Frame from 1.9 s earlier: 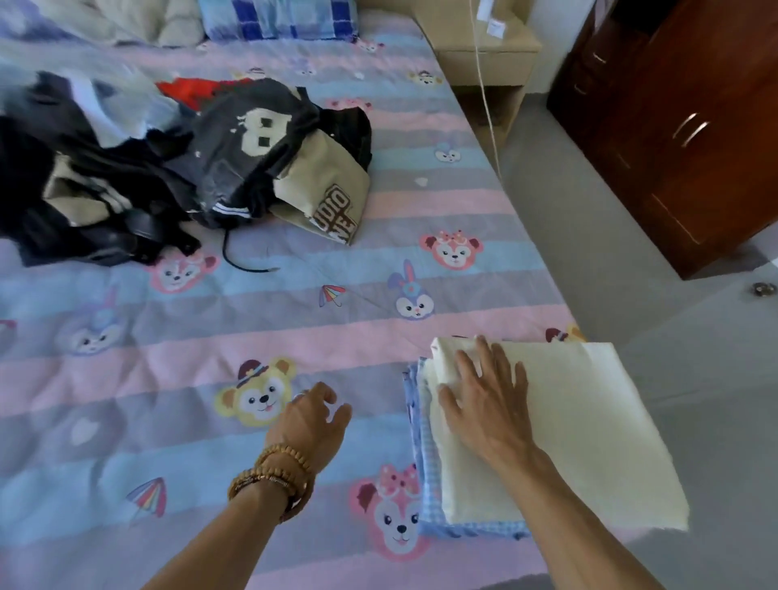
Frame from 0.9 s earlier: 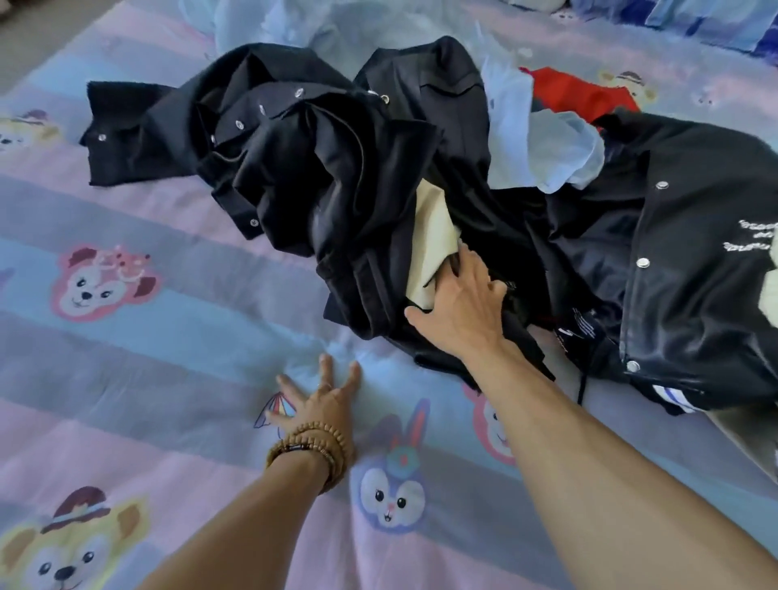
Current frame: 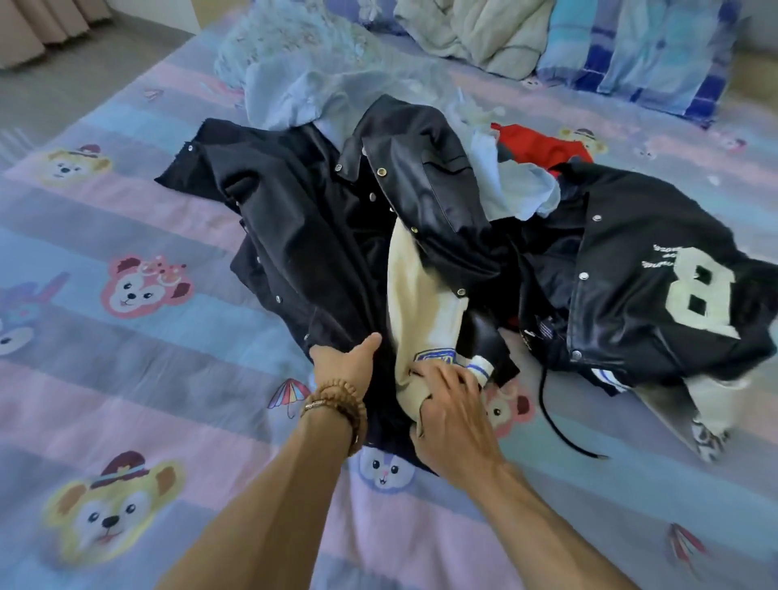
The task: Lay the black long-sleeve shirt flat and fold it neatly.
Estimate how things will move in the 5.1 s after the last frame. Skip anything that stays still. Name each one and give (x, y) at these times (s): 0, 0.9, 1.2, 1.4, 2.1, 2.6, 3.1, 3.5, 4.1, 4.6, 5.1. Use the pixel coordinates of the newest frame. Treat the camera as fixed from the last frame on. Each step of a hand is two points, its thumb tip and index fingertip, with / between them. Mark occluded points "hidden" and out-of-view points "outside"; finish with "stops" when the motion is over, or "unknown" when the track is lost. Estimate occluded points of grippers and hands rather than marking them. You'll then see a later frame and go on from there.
black long-sleeve shirt: (310, 262) (410, 437) (398, 486) outside hidden hidden hidden hidden hidden outside outside
left hand: (382, 328)/(345, 340) outside/(228, 557) unknown
right hand: (426, 427)/(422, 418) outside unknown

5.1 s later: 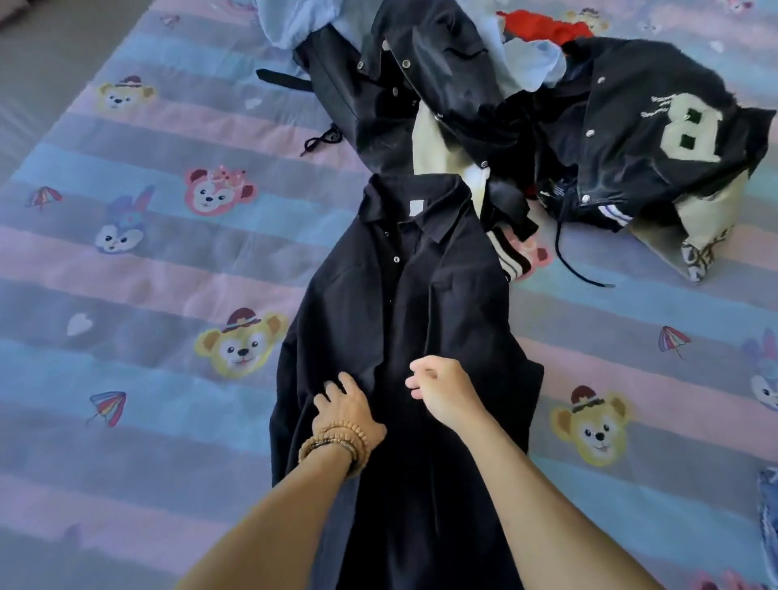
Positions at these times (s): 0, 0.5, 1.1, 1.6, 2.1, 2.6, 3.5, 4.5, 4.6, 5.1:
black long-sleeve shirt: (407, 389) (375, 332) (388, 340) (382, 372) (376, 358) (364, 351) (364, 351) (396, 424) (393, 433) (384, 425)
left hand: (385, 424)/(340, 375) (170, 271)/(174, 274) (184, 270)/(185, 242) (438, 377)/(425, 358) (586, 334)/(592, 340) (576, 309)/(576, 283) (440, 418)/(426, 383) (203, 562)/(206, 558) (197, 564)/(205, 574) (153, 553)/(145, 584)
right hand: (432, 381)/(426, 380) (279, 262)/(278, 255) (270, 255)/(272, 247) (487, 411)/(504, 422) (578, 384)/(594, 365) (642, 308)/(661, 307) (545, 469)/(538, 463) outside outside (314, 577)/(334, 561)

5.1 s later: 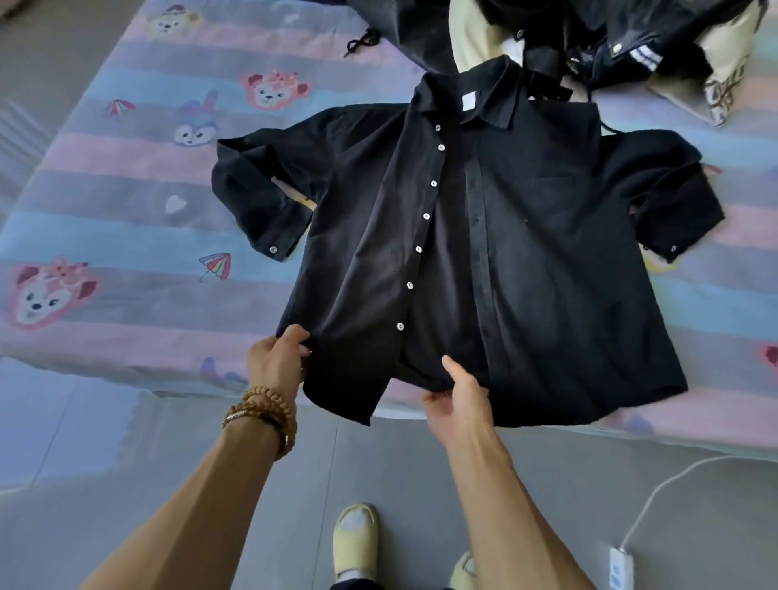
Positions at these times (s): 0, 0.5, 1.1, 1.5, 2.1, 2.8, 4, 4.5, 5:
black long-sleeve shirt: (468, 249) (463, 261) (464, 261) (464, 247) (470, 202) (453, 187) (438, 192) (441, 183) (463, 224)
left hand: (302, 334)/(304, 350) (301, 355)/(305, 364) (317, 334)/(299, 316) (424, 215)/(417, 207) (459, 102)/(460, 101) (359, 126)/(345, 102) (261, 158)/(243, 158) (246, 137)/(254, 145) (380, 207)/(381, 172)
right hand: (434, 360)/(444, 359) (353, 334)/(385, 337) (466, 339)/(483, 327) (482, 217)/(483, 209) (479, 111)/(472, 109) (417, 82)/(438, 92) (346, 151)/(358, 133) (258, 169)/(266, 169) (511, 180)/(515, 182)

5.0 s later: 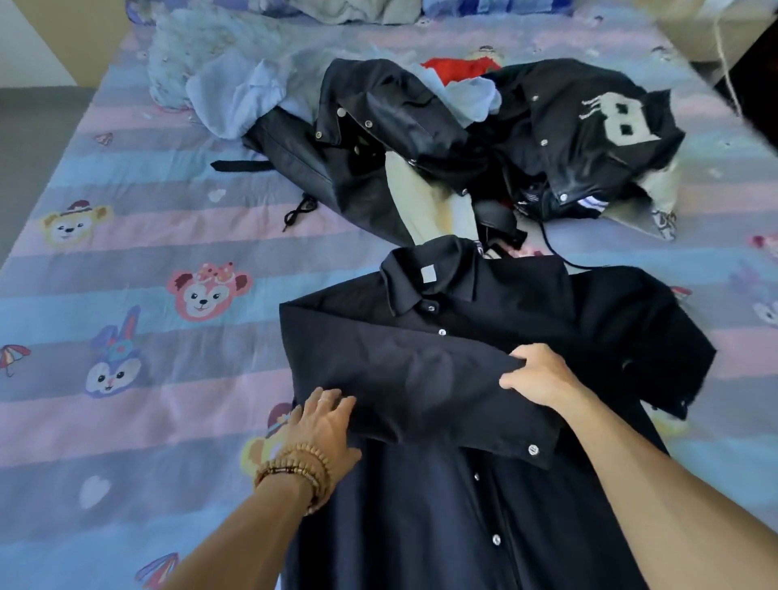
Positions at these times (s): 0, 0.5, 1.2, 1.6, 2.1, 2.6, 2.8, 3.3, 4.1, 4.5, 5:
black long-sleeve shirt: (462, 444) (467, 438) (473, 466) (475, 466) (467, 447) (467, 447) (459, 419) (470, 419) (453, 443) (434, 452) (434, 452)
left hand: (360, 444)/(353, 387) (274, 438)/(279, 385) (314, 495)/(290, 486) outside (440, 560)/(412, 503) (591, 408)/(586, 348) (593, 390)/(583, 320) (620, 368)/(588, 333) (478, 385)/(455, 376) (431, 412)/(396, 377) (541, 369)/(510, 326)
right hand: (504, 382)/(508, 379) (390, 401)/(390, 361) (468, 491)/(494, 484) (495, 543)/(509, 569) (548, 557)/(560, 563) (662, 347)/(685, 334) (644, 289)/(678, 269) (701, 324)/(705, 336) (599, 345)/(584, 345) (507, 393)/(498, 382) (552, 290)/(564, 292)

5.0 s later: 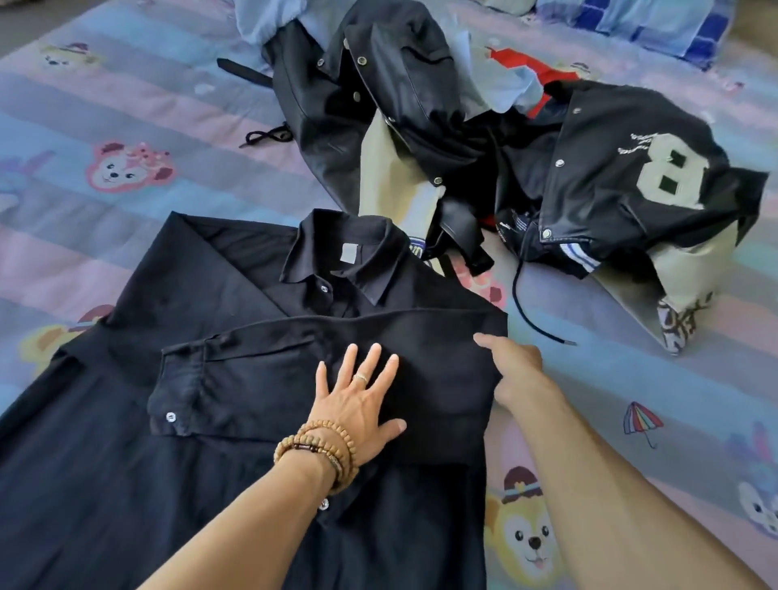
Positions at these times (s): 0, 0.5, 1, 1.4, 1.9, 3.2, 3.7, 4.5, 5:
black long-sleeve shirt: (286, 438) (286, 438) (286, 438) (286, 438) (291, 468) (308, 487) stops
left hand: (404, 415)/(397, 349) (399, 433)/(364, 325) (274, 378)/(237, 343) (2, 537)/outside outside (238, 541)/(118, 471) (155, 567)/(66, 539) outside outside/(409, 558)
right hand: (476, 334)/(493, 345) (395, 297)/(404, 300) (328, 326)/(344, 334) (131, 329)/(67, 303) (162, 319)/(148, 322) (201, 343)/(200, 298) (155, 501)/(170, 420) (341, 532)/(330, 484) (514, 447)/(446, 429)

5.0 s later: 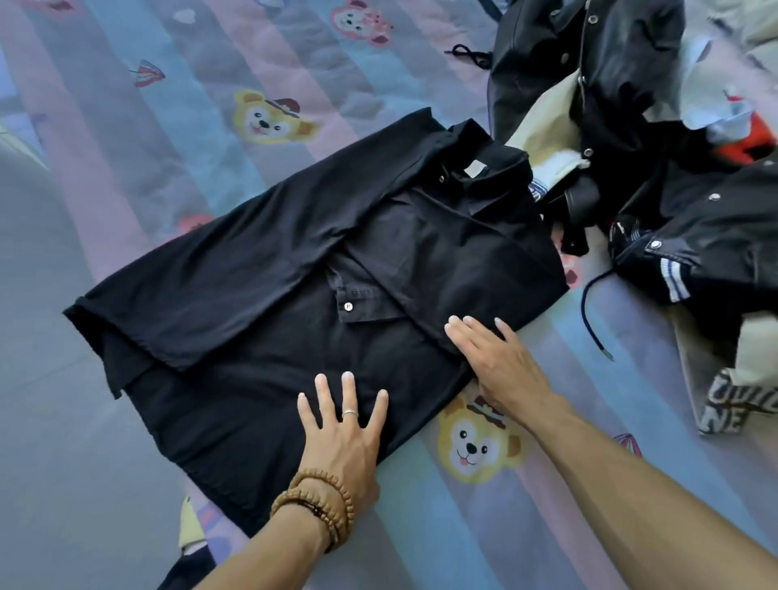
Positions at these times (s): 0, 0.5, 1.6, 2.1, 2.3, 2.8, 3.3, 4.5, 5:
black long-sleeve shirt: (322, 310) (313, 277) (315, 276) (315, 276) (315, 276) (255, 308) (303, 265) (295, 268) (295, 268)
left hand: (359, 458)/(377, 383) (257, 316)/(253, 318) (376, 300)/(356, 219) (214, 361)/(255, 302) (157, 312)/(176, 265) (30, 334)/(61, 296) (187, 221)/(184, 221) (169, 262)/(192, 261) (178, 219)/(242, 242)
right hand: (502, 386)/(458, 338) (421, 241)/(409, 240) (418, 218)/(447, 196) (275, 350)/(317, 332) (189, 416)/(228, 385) (132, 500)/(206, 465) (292, 361)/(277, 373) (247, 354)/(261, 344) (325, 443)/(316, 351)

